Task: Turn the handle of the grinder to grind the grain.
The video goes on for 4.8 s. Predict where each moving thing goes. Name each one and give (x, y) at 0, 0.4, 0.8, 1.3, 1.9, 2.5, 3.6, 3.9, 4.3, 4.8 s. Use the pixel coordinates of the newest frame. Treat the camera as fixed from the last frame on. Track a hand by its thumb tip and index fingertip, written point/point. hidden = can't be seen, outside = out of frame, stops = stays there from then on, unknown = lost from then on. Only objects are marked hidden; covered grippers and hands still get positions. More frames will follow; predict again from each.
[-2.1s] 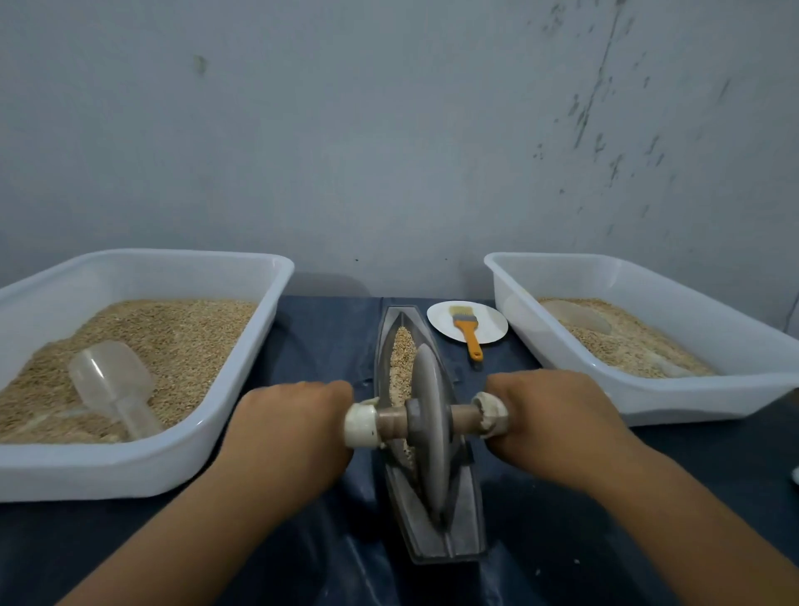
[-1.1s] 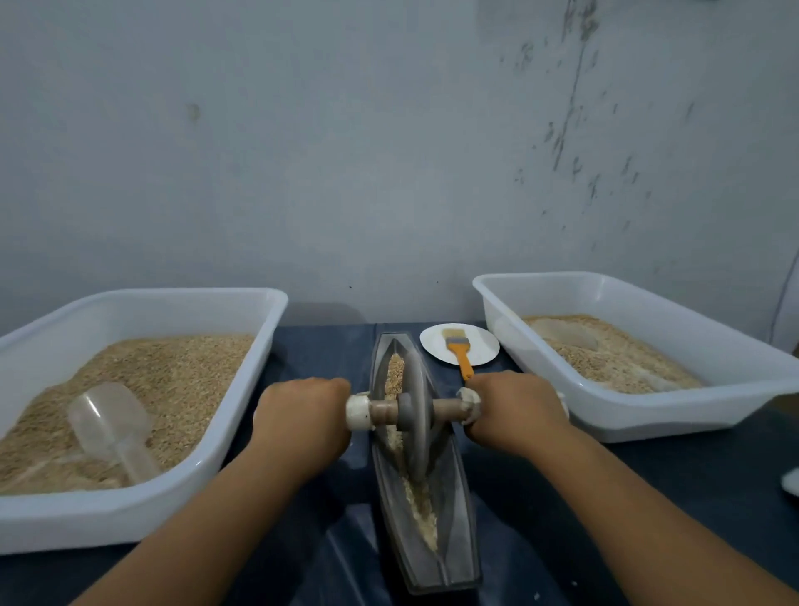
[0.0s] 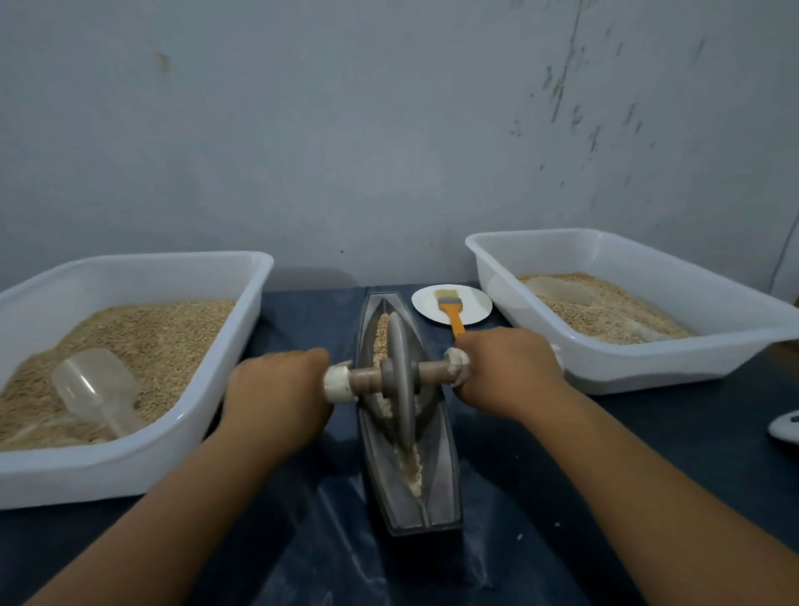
metal grinding wheel with wooden handles: (401, 377) (406, 404) (399, 374) (401, 361) (399, 360) (405, 353) (402, 378) (397, 376) (404, 359) (414, 394)
left hand: (323, 386)/(315, 382) (306, 446)/(299, 429) (324, 385)/(317, 381) (330, 367)/(326, 364) (330, 366)/(327, 362) (341, 355)/(331, 346) (318, 395)/(307, 390) (319, 387)/(310, 385) (330, 363)/(325, 356) (313, 404)/(307, 400)
right hand: (459, 373)/(474, 371) (479, 399)/(493, 390) (460, 372)/(472, 372) (456, 364)/(461, 361) (459, 359)/(463, 358) (454, 363)/(461, 361) (457, 367)/(472, 367) (453, 362)/(463, 362) (456, 358)/(461, 362) (470, 393)/(488, 393)

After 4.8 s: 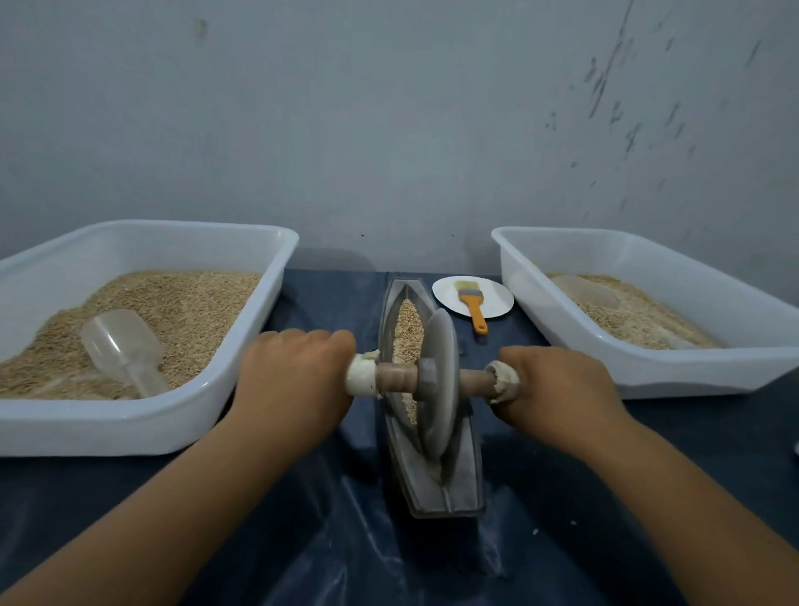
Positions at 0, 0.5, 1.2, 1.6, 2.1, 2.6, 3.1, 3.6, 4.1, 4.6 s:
metal grinding wheel with wooden handles: (437, 381) (437, 389) (435, 385) (427, 368) (420, 339) (425, 360) (426, 360) (416, 307) (427, 380) (431, 363)
left hand: (335, 382)/(331, 377) (326, 406)/(326, 392) (335, 388)/(319, 380) (335, 377)/(328, 370) (342, 347)/(341, 341) (334, 365)/(332, 357) (332, 379)/(333, 362) (338, 326)/(342, 311) (344, 397)/(330, 386) (344, 371)/(341, 363)
right hand: (492, 385)/(511, 387) (499, 415)/(509, 402) (495, 411)/(503, 400) (481, 391)/(494, 376) (471, 338)/(475, 332) (487, 383)/(499, 372) (492, 381)/(501, 369) (480, 333)/(481, 313) (507, 385)/(525, 380) (492, 384)/(502, 374)

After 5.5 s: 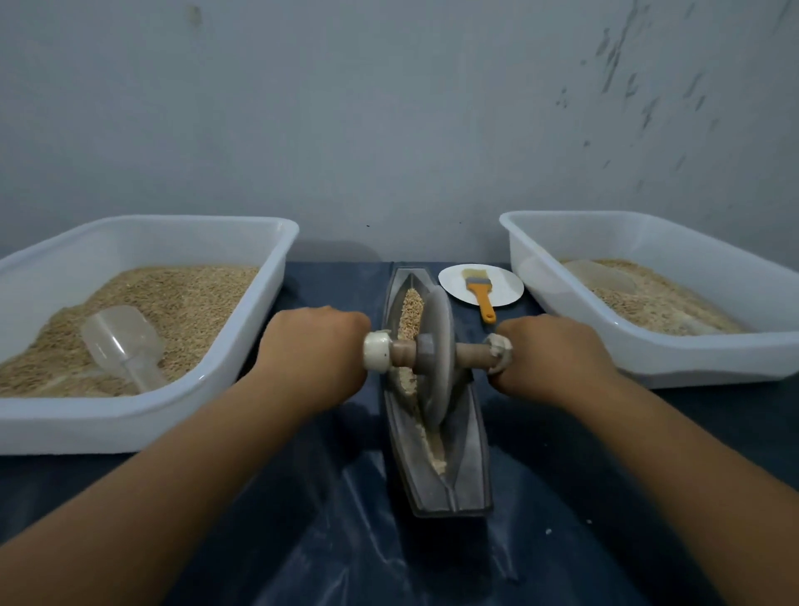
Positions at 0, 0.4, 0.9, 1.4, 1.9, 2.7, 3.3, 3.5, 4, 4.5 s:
metal grinding wheel with wooden handles: (436, 354) (437, 354) (425, 329) (427, 347) (441, 379) (439, 372) (437, 382) (428, 339) (445, 387) (434, 356)
left hand: (352, 354)/(346, 350) (359, 353)/(358, 343) (364, 332)/(356, 324) (357, 353)/(350, 346) (354, 381)/(341, 377) (354, 376)/(349, 365) (349, 409)/(341, 387) (360, 342)/(352, 338) (332, 413)/(334, 390) (361, 358)/(355, 348)
right hand: (497, 364)/(513, 362) (497, 378)/(512, 372) (481, 338)/(493, 336) (488, 348)/(502, 347) (507, 390)/(525, 386) (499, 381)/(518, 377) (505, 388)/(520, 380) (485, 346)/(495, 343) (507, 396)/(532, 391) (491, 366)/(507, 363)

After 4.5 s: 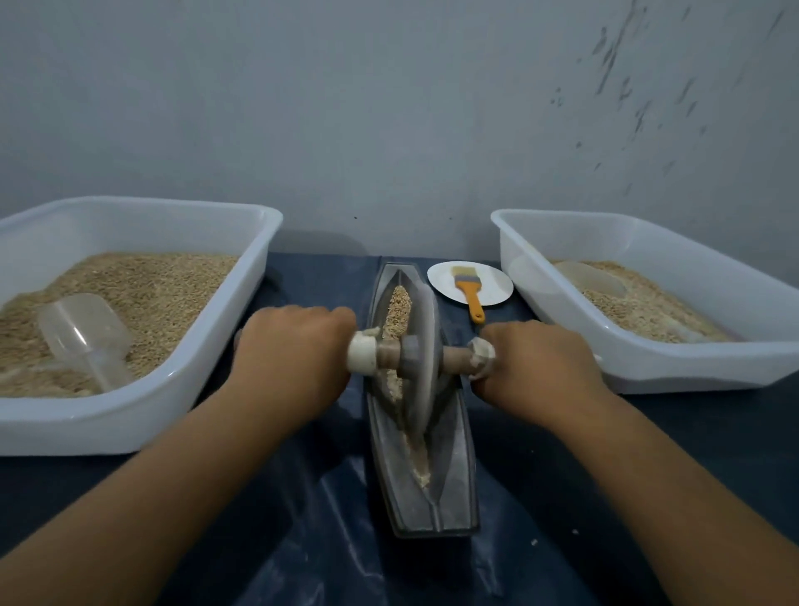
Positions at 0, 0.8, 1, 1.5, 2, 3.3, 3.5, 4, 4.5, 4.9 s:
metal grinding wheel with wooden handles: (421, 357) (432, 376) (420, 337) (421, 351) (417, 353) (422, 367) (431, 387) (428, 379) (422, 370) (434, 382)
left hand: (344, 358)/(337, 347) (335, 375)/(328, 364) (349, 335)/(342, 330) (343, 354)/(331, 344) (341, 362)/(330, 350) (339, 375)/(334, 358) (330, 398)/(325, 373) (332, 390)/(324, 369) (331, 380)/(324, 362) (332, 376)/(317, 363)
right hand: (478, 368)/(495, 366) (482, 411)/(471, 387) (460, 339)/(478, 342) (469, 359)/(484, 357) (470, 354)/(486, 351) (476, 375)/(491, 370) (485, 409)/(483, 387) (477, 399)/(486, 381) (477, 384)/(490, 369) (481, 411)/(482, 385)

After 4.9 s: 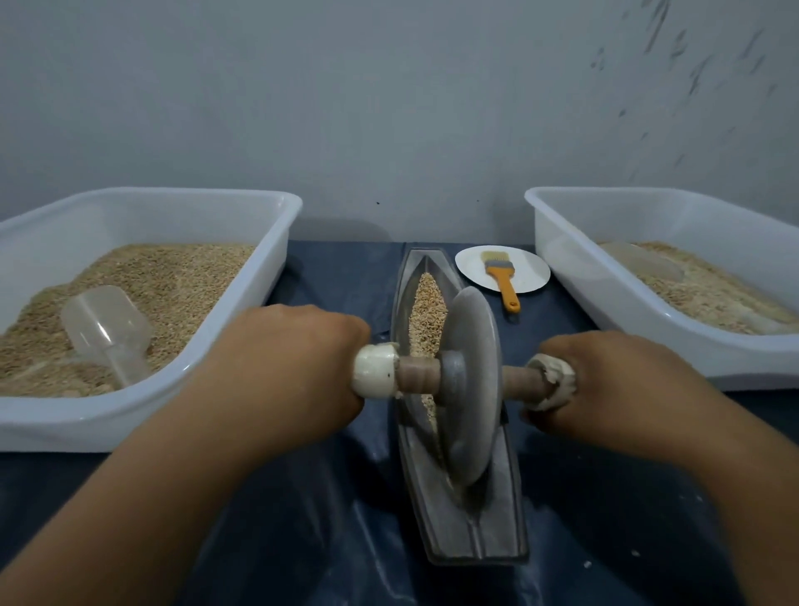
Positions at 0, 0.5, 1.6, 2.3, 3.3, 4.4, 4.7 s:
metal grinding wheel with wooden handles: (468, 380) (460, 371) (439, 299) (438, 319) (442, 286) (441, 306) (449, 296)
left hand: (355, 372)/(339, 358) (354, 362)/(340, 353) (358, 309)/(356, 300) (353, 341)/(359, 325) (367, 299)/(372, 284) (368, 338)/(367, 316) (379, 312)/(374, 290)
right hand: (522, 411)/(523, 383) (528, 402)/(522, 378) (502, 307)/(507, 303) (503, 334)/(518, 325) (493, 297)/(495, 292) (494, 317)/(499, 303) (489, 310)/(490, 305)

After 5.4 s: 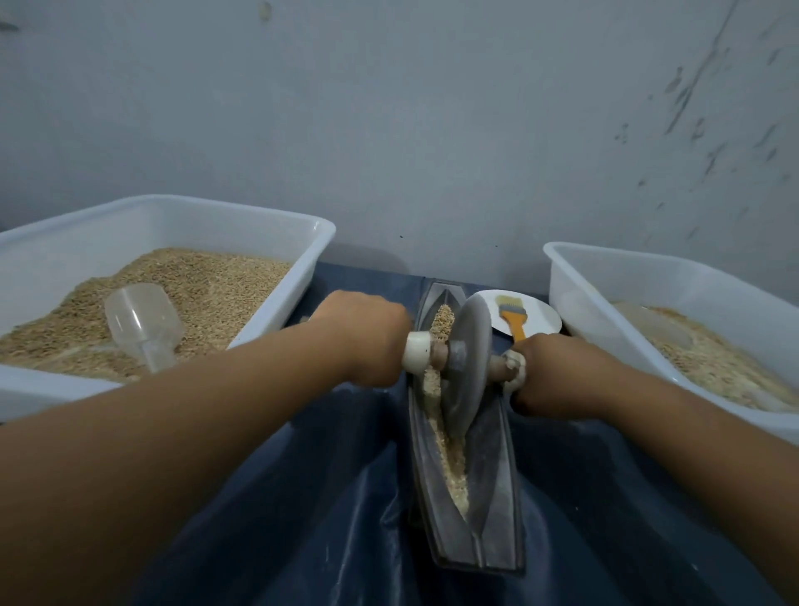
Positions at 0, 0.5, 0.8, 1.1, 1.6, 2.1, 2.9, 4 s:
metal grinding wheel with wooden handles: (466, 362) (462, 367) (468, 371) (455, 357) (458, 366) (467, 369) (454, 403) (465, 413)
left hand: (388, 368)/(395, 346) (382, 374)/(384, 358) (387, 375)/(394, 353) (384, 373)/(388, 355) (382, 377)/(387, 362) (390, 372)/(398, 354) (368, 411)/(363, 401) (363, 409)/(359, 398)
right hand: (514, 393)/(519, 387) (516, 391)/(520, 386) (518, 406)/(523, 399) (511, 374)/(515, 372) (507, 383)/(516, 381) (511, 399)/(524, 397) (525, 416)/(536, 410) (550, 428)/(562, 423)

